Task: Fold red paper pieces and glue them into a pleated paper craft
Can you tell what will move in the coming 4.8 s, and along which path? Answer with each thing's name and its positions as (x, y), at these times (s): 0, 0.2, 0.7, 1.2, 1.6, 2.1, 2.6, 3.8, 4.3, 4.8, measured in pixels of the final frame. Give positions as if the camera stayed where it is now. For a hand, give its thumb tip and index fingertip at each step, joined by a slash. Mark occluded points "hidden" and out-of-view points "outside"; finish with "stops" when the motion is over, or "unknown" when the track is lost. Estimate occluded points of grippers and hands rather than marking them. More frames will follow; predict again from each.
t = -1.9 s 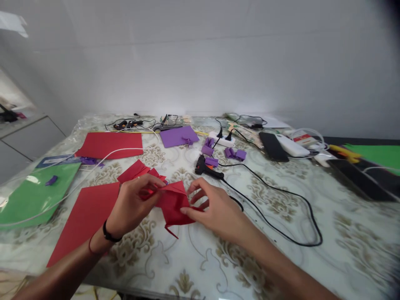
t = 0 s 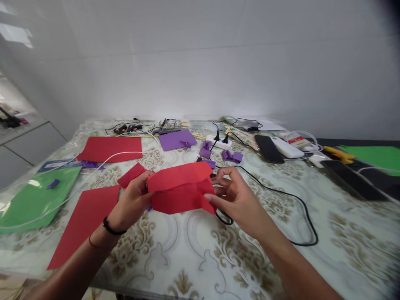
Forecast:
creased red paper sheet: (181, 188) (180, 191) (188, 195) (191, 213) (194, 239) (189, 228) (192, 229) (180, 223) (158, 203) (186, 205)
right hand: (202, 194)/(216, 181) (196, 213)/(202, 181) (195, 204)/(193, 198) (204, 208)/(195, 201) (214, 223)/(200, 216) (228, 241)/(194, 234) (193, 204)/(189, 210) (192, 210)/(190, 215) (218, 191)/(217, 199) (203, 189)/(211, 208)

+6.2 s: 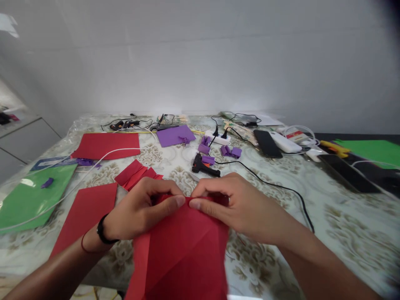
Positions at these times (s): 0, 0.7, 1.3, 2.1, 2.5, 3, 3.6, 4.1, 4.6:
creased red paper sheet: (181, 248) (188, 259) (188, 260) (189, 255) (187, 256) (190, 247) (193, 252) (194, 247) (201, 254)
left hand: (185, 198)/(184, 214) (170, 236)/(184, 218) (168, 236)/(186, 216) (173, 240)/(185, 214) (178, 247)/(184, 217) (171, 242)/(182, 213) (172, 246)/(182, 217) (172, 263)/(182, 227) (171, 262)/(183, 228)
right hand: (189, 203)/(197, 214) (190, 220)/(191, 220) (193, 221)/(199, 228) (207, 222)/(216, 236) (210, 229)/(223, 245) (207, 233)/(223, 251) (209, 238)/(227, 258) (211, 248)/(227, 270) (212, 261)/(227, 282)

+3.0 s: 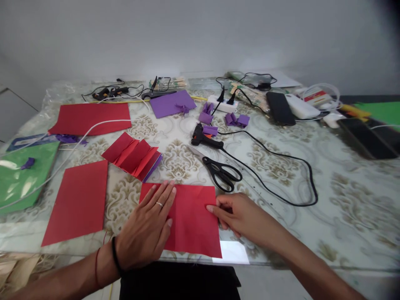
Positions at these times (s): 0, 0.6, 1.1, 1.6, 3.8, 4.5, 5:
creased red paper sheet: (188, 219) (191, 224) (192, 220) (199, 224) (210, 188) (187, 188) (186, 179)
small red paper piece with a torn edge: hidden hidden hidden (154, 208) (96, 108) (112, 143) (112, 143)
left hand: (168, 216)/(179, 188) (170, 219)/(180, 192) (169, 234)/(180, 202) (169, 233)/(180, 202) (88, 99)/(89, 106) (175, 182)/(170, 181) (158, 169)/(166, 167)
right hand: (205, 205)/(222, 221) (208, 210)/(225, 227) (209, 219)/(224, 237) (210, 230)/(223, 247) (225, 196)/(228, 212) (203, 174)/(210, 182) (202, 174)/(200, 180)

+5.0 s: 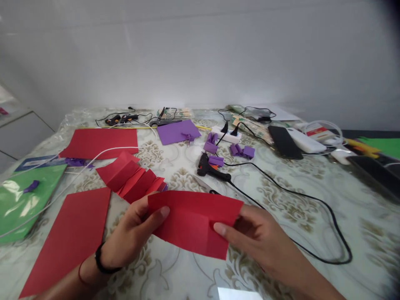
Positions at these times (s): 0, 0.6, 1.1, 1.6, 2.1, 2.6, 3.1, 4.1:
creased red paper sheet: (194, 222) (193, 213) (195, 214) (195, 205) (196, 225) (191, 236) (190, 227) (193, 224)
left hand: (164, 207)/(172, 205) (173, 208)/(166, 197) (175, 216)/(176, 208) (175, 218)/(175, 202) (176, 220)/(184, 216) (182, 226)/(186, 226) (170, 210)/(180, 205) (182, 236)/(185, 211)
right hand: (212, 219)/(210, 223) (215, 208)/(213, 191) (213, 215)/(215, 207) (212, 217)/(210, 207) (209, 216)/(209, 223) (205, 228)/(207, 239) (211, 224)/(206, 211) (205, 236)/(192, 212)

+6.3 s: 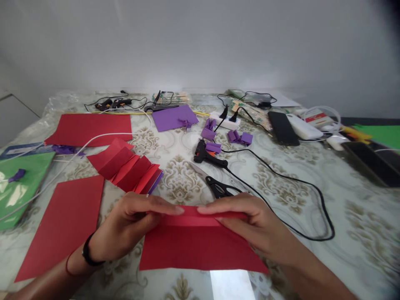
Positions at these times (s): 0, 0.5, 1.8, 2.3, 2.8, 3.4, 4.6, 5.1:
creased red paper sheet: (197, 239) (192, 229) (188, 236) (190, 236) (191, 237) (185, 244) (180, 251) (177, 247)
left hand: (167, 207)/(182, 213) (174, 211)/(168, 202) (175, 215)/(184, 210) (171, 213)/(185, 209) (173, 216)/(183, 211) (177, 225)/(176, 235) (175, 228)/(157, 240) (175, 230)/(163, 244)
right hand: (210, 215)/(194, 214) (202, 210)/(192, 212) (195, 218)/(181, 209) (197, 215)/(183, 210) (196, 215)/(183, 212) (191, 220)/(180, 218) (184, 226)/(178, 230) (204, 220)/(205, 229)

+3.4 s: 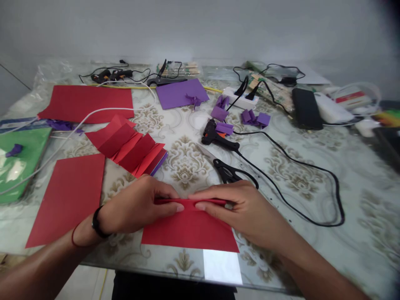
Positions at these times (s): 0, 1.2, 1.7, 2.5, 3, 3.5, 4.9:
creased red paper sheet: (189, 224) (184, 230) (181, 226) (188, 230) (196, 224) (193, 225) (199, 225)
left hand: (182, 206)/(180, 215) (179, 208)/(161, 219) (180, 210)/(166, 223) (183, 203)/(183, 212) (181, 198)/(181, 206) (186, 204)/(190, 210) (173, 199)/(179, 202)
right hand: (196, 201)/(185, 199) (189, 207)/(183, 210) (210, 202)/(211, 211) (201, 206)/(202, 213) (210, 203)/(212, 210) (203, 204)/(200, 210) (211, 204)/(210, 209)

